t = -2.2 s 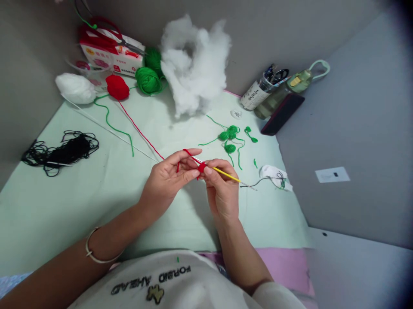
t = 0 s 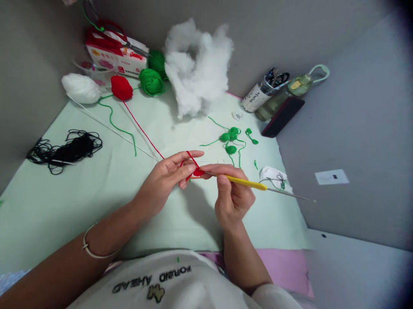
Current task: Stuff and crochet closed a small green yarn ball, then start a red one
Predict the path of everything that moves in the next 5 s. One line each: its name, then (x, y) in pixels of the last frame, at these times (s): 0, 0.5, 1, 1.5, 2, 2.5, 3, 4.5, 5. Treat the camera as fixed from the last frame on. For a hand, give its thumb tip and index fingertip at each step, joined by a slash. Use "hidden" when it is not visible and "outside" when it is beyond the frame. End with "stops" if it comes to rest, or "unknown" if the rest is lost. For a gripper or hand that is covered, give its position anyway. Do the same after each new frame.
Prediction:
yellow-handled crochet hook: (245, 183) (246, 187) (233, 196) (232, 199) (211, 209) (244, 173) (241, 182) (246, 185) (245, 173)
left hand: (198, 165)/(204, 155) (200, 169)/(201, 156) (186, 168)/(195, 161) (197, 165)/(199, 152) (201, 168)/(198, 149) (200, 169)/(202, 150) (196, 164)/(202, 155) stops
right hand: (221, 176)/(210, 172) (222, 178)/(212, 173) (210, 181)/(202, 176) (210, 183)/(201, 177) (201, 181)/(194, 171) (225, 169)/(215, 169) (216, 173)/(209, 168) (217, 174)/(208, 169) (226, 168)/(217, 169)

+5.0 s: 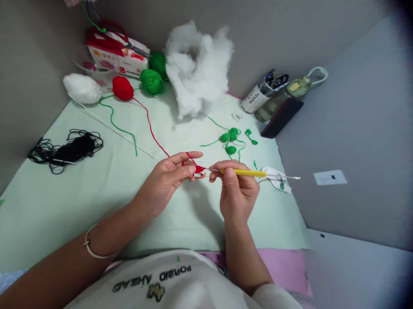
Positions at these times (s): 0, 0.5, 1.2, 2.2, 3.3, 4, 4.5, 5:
yellow-handled crochet hook: (245, 173) (217, 199) (251, 172) (243, 189) (243, 178) (245, 177) (237, 176) (246, 173)
left hand: (198, 165)/(203, 155) (202, 167)/(206, 156) (199, 164)/(205, 158) (201, 168)/(207, 159) (201, 168)/(207, 160) (201, 167)/(204, 155) (204, 170)/(210, 160) (200, 165)/(203, 154)
right hand: (227, 167)/(218, 168) (206, 176)/(197, 171) (234, 167)/(223, 166) (217, 175)/(208, 171) (223, 170)/(215, 167) (223, 173)/(212, 170) (218, 168)/(210, 168) (225, 169)/(215, 167)

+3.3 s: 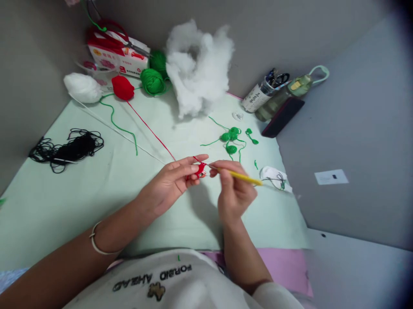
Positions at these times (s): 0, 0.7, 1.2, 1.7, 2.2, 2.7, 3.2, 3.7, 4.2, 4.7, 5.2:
yellow-handled crochet hook: (243, 177) (245, 176) (237, 175) (246, 172) (242, 172) (239, 169) (243, 173) (246, 170) (244, 170) (242, 169) (230, 178)
left hand: (201, 167)/(207, 159) (200, 166)/(204, 154) (204, 169)/(210, 159) (200, 164)/(203, 153) (200, 165)/(201, 148) (204, 170)/(205, 155) (205, 171)/(208, 159) (199, 167)/(202, 161) (199, 167)/(202, 163) (201, 169)/(204, 161) (205, 172)/(197, 146)
right hand: (223, 169)/(215, 166) (222, 172)/(212, 169) (218, 167)/(210, 167) (225, 168)/(215, 166) (221, 167)/(213, 165) (220, 164)/(213, 164) (220, 165)/(213, 165) (230, 164)/(221, 165) (227, 164)/(219, 166) (224, 165)/(216, 166) (209, 172)/(203, 170)

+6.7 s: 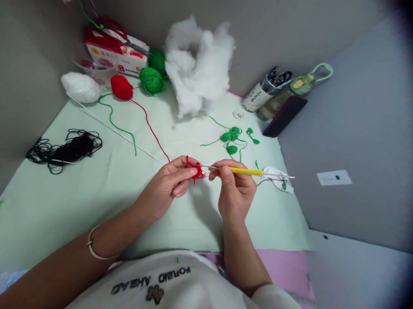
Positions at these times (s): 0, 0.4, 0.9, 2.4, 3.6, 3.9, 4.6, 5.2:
yellow-handled crochet hook: (243, 171) (238, 186) (242, 176) (239, 174) (241, 175) (237, 187) (240, 183) (240, 168)
left hand: (199, 169)/(198, 168) (200, 170)/(198, 170) (204, 171)/(206, 161) (201, 169)/(205, 159) (203, 170)/(207, 157) (200, 169)/(208, 160) (199, 168)/(207, 161) (200, 167)/(201, 152)
right hand: (223, 167)/(217, 166) (214, 176)/(208, 174) (221, 167)/(216, 166) (218, 169)/(209, 168) (216, 169)/(209, 169) (215, 174)/(208, 170) (215, 173)/(208, 169) (222, 164)/(214, 164)

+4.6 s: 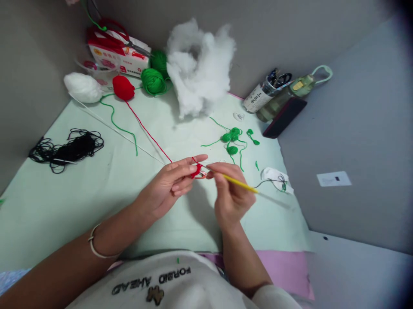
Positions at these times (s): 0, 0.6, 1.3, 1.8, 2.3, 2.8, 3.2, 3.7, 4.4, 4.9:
yellow-handled crochet hook: (240, 184) (241, 168) (242, 185) (234, 189) (242, 172) (241, 174) (257, 187) outside outside (255, 236)
small red crochet piece: (197, 170) (203, 168) (200, 172) (201, 172) (198, 172) (202, 173) (208, 188) outside (218, 284) (226, 245)
left hand: (200, 168)/(208, 161) (201, 167)/(202, 153) (202, 168)/(201, 156) (203, 168)/(203, 152) (199, 167)/(201, 150) (203, 172)/(208, 161) (214, 190)/(216, 160) outside/(227, 234) (233, 293)/(222, 231) (239, 247)/(219, 236)
right hand: (216, 173)/(209, 170) (223, 164)/(215, 164) (218, 177)/(211, 173) (209, 178)/(202, 173) (225, 169)/(218, 167) (220, 168)/(215, 167) (236, 182)/(226, 182) outside (226, 273)/(217, 291) (215, 244)/(215, 239)

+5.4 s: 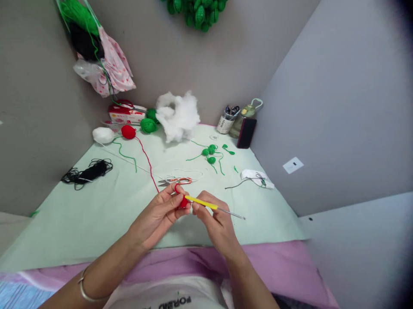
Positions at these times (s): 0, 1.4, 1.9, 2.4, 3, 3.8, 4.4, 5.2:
yellow-handled crochet hook: (202, 203) (198, 205) (184, 185) (182, 182) (185, 181) (178, 179) (184, 182) hidden
small red crochet piece: (183, 202) (188, 184) (186, 171) (181, 175) (179, 171) (180, 170) (179, 175) (181, 175)
left hand: (187, 194)/(182, 195) (188, 181)/(186, 186) (189, 170)/(184, 171) (183, 169)/(179, 171) (182, 169)/(176, 172) (180, 169)/(180, 174) (182, 172)/(178, 173) (181, 172)/(177, 177)
right hand: (194, 203)/(193, 217) (200, 176)/(203, 188) (193, 160)/(192, 165) (185, 169)/(185, 174) (180, 165)/(182, 172) (182, 174)/(177, 177) (182, 173)/(179, 175) (180, 176)/(179, 176)

